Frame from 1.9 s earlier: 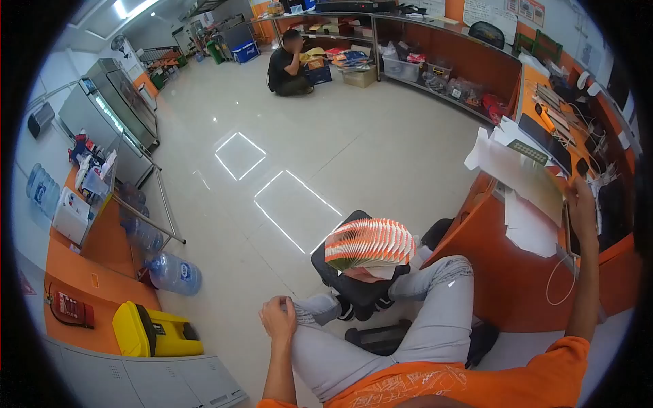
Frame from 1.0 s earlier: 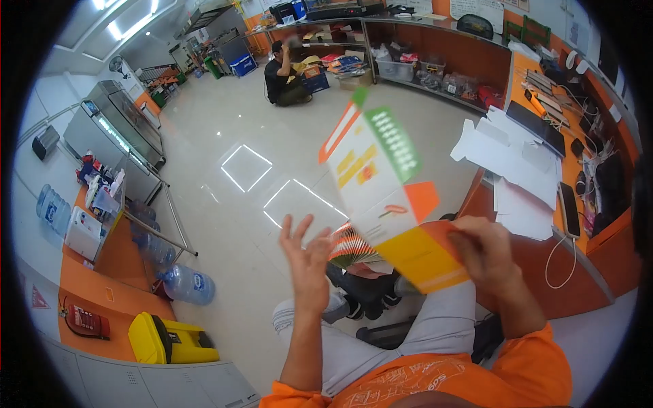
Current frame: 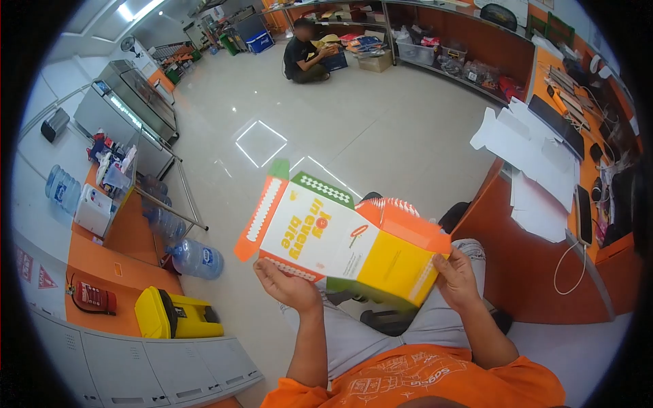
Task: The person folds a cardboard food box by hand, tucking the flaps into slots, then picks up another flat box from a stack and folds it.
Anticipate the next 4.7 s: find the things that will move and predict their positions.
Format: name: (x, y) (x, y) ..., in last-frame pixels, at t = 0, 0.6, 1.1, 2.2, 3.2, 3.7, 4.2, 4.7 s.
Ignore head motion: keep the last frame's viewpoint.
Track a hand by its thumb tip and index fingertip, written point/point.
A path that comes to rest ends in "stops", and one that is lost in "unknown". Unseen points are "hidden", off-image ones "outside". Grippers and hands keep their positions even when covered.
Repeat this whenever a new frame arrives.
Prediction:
printed cardboard food box: (342, 240) (395, 270) (404, 280) (404, 275) (414, 250) (416, 248) (415, 250) (411, 252)
left hand: (258, 263)/(271, 250) (377, 248)/(376, 247) (380, 273)/(382, 270) (385, 264)/(381, 267) (414, 266)/(413, 260) (416, 269)/(416, 259) stops
right hand: (437, 255)/(429, 249) (437, 241)/(423, 241) (419, 272)/(415, 266) (410, 281)/(419, 255) (436, 262)/(433, 257) (436, 266)/(436, 262) (439, 261)/(440, 262) (432, 262)/(435, 262)

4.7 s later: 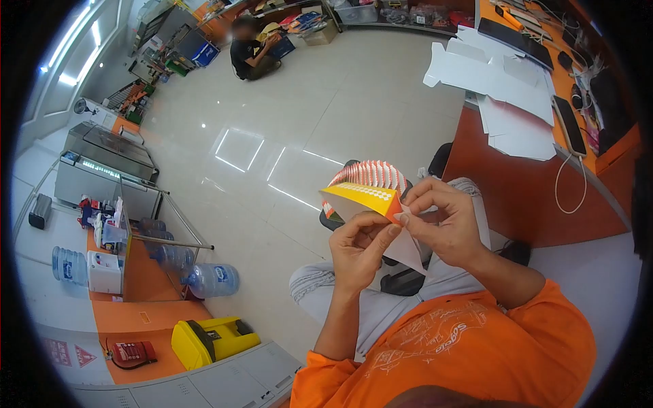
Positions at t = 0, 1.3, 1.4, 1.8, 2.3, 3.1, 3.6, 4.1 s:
printed cardboard food box: (380, 212) (395, 241) (383, 229) (383, 260) (385, 246) (386, 200) (397, 186) (402, 195)
left hand: (394, 229)/(389, 220) (394, 224)/(391, 204) (393, 244)/(387, 224) (344, 219)/(324, 192) (369, 241)/(365, 207) (364, 225)/(364, 223) (378, 224)/(377, 216) (384, 225)/(383, 217)
right hand: (403, 217)/(406, 216) (403, 202)/(403, 198) (407, 189)/(407, 184) (400, 184)/(405, 181) (372, 228)/(376, 212) (392, 215)/(409, 190) (400, 211)/(402, 205) (399, 222)/(398, 214)

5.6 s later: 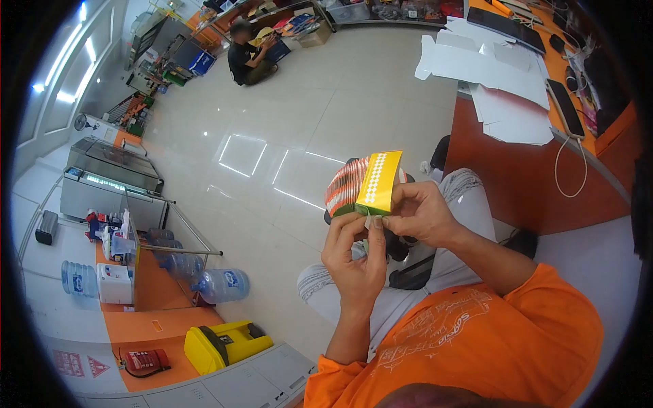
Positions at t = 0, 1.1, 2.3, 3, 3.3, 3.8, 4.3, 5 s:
printed cardboard food box: (375, 196) (373, 199) (374, 184) (378, 202) (374, 204) (385, 205) (375, 197) (371, 241)
left hand: (375, 222)/(373, 219) (375, 227)/(372, 222) (365, 219)/(364, 211) (372, 226)/(369, 224) (379, 238)/(370, 234) (376, 230)/(369, 210) (365, 222)/(363, 210) (312, 219)/(306, 221)
right hand: (386, 222)/(382, 212) (386, 228)/(381, 217) (382, 207)/(379, 202) (386, 214)/(379, 206) (382, 222)/(376, 217) (381, 221)/(380, 214) (371, 211)/(373, 209) (395, 219)/(399, 211)

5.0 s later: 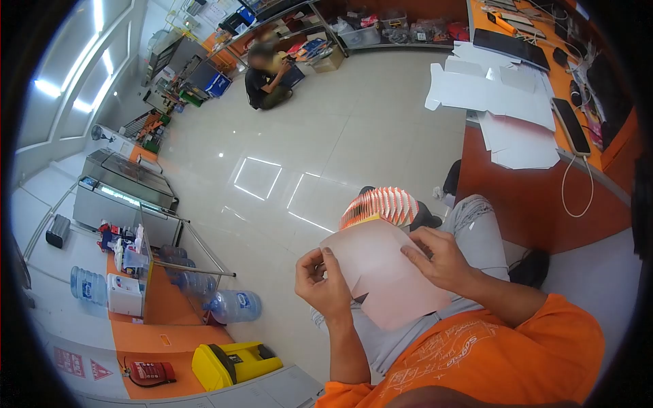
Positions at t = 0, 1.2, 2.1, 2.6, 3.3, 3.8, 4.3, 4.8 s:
printed cardboard food box: (383, 271) (362, 230) (422, 265) (448, 231) (424, 270) (424, 268) (427, 258) (423, 248)
left hand: (327, 250)/(321, 251) (374, 251)/(378, 251) (397, 287)/(379, 278) (406, 263)/(390, 249) (387, 277)/(385, 274) (377, 273)/(381, 274) (382, 271)/(385, 273) (404, 273)/(392, 254)
right hand: (406, 251)/(409, 243) (398, 260)/(399, 252) (435, 279)/(428, 250) (475, 223)/(478, 225) (466, 237)/(460, 230) (464, 239)/(457, 238) (449, 243)/(450, 234) (439, 229)/(436, 218)

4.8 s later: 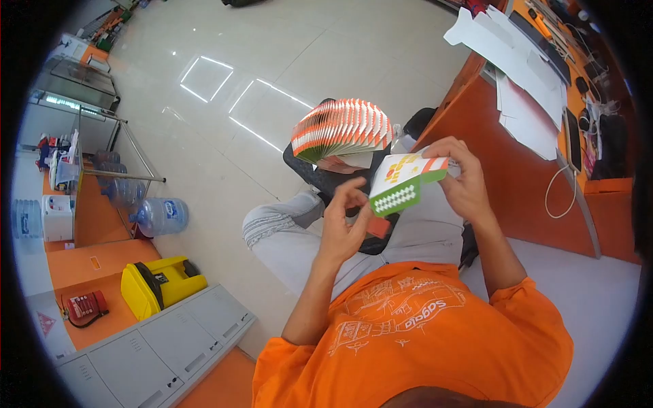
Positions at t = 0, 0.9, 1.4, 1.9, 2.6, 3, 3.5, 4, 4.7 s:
printed cardboard food box: (406, 184) (422, 234) (426, 253) (399, 269) (412, 245) (409, 261) (410, 260) (408, 251) (411, 247)
left hand: (372, 206)/(361, 180) (427, 254)/(411, 205) (408, 258)/(402, 253) (413, 269)/(410, 275) (428, 250)/(422, 251) (434, 247)/(433, 242) (436, 243)/(434, 243) (426, 240)/(426, 248) (431, 241)/(428, 250)
right hand: (432, 168)/(432, 154) (443, 250)/(443, 246) (452, 273)/(448, 270) (435, 259)/(433, 254) (440, 255)/(439, 255) (436, 251)/(436, 250) (433, 254)/(435, 249) (426, 258)/(433, 249) (426, 256)/(434, 245)

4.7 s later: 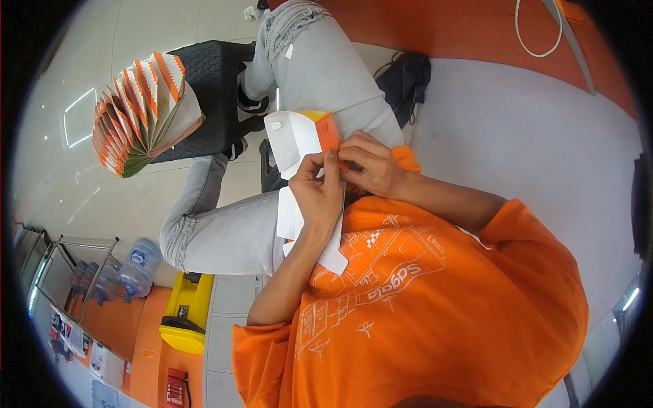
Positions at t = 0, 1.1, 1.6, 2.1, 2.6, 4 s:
printed cardboard food box: (309, 178) (322, 184) (311, 185) (295, 190) (266, 200) (244, 205)
left hand: (333, 153)/(337, 163) (356, 160)/(348, 149) (346, 165)/(337, 151) (306, 220)/(313, 199) (298, 231)/(289, 210) (273, 219)/(264, 208)
right hand: (339, 174)/(340, 157) (374, 146)/(365, 145) (358, 160)/(346, 156) (313, 206)/(317, 123) (305, 235)/(299, 179) (289, 222)/(284, 205)

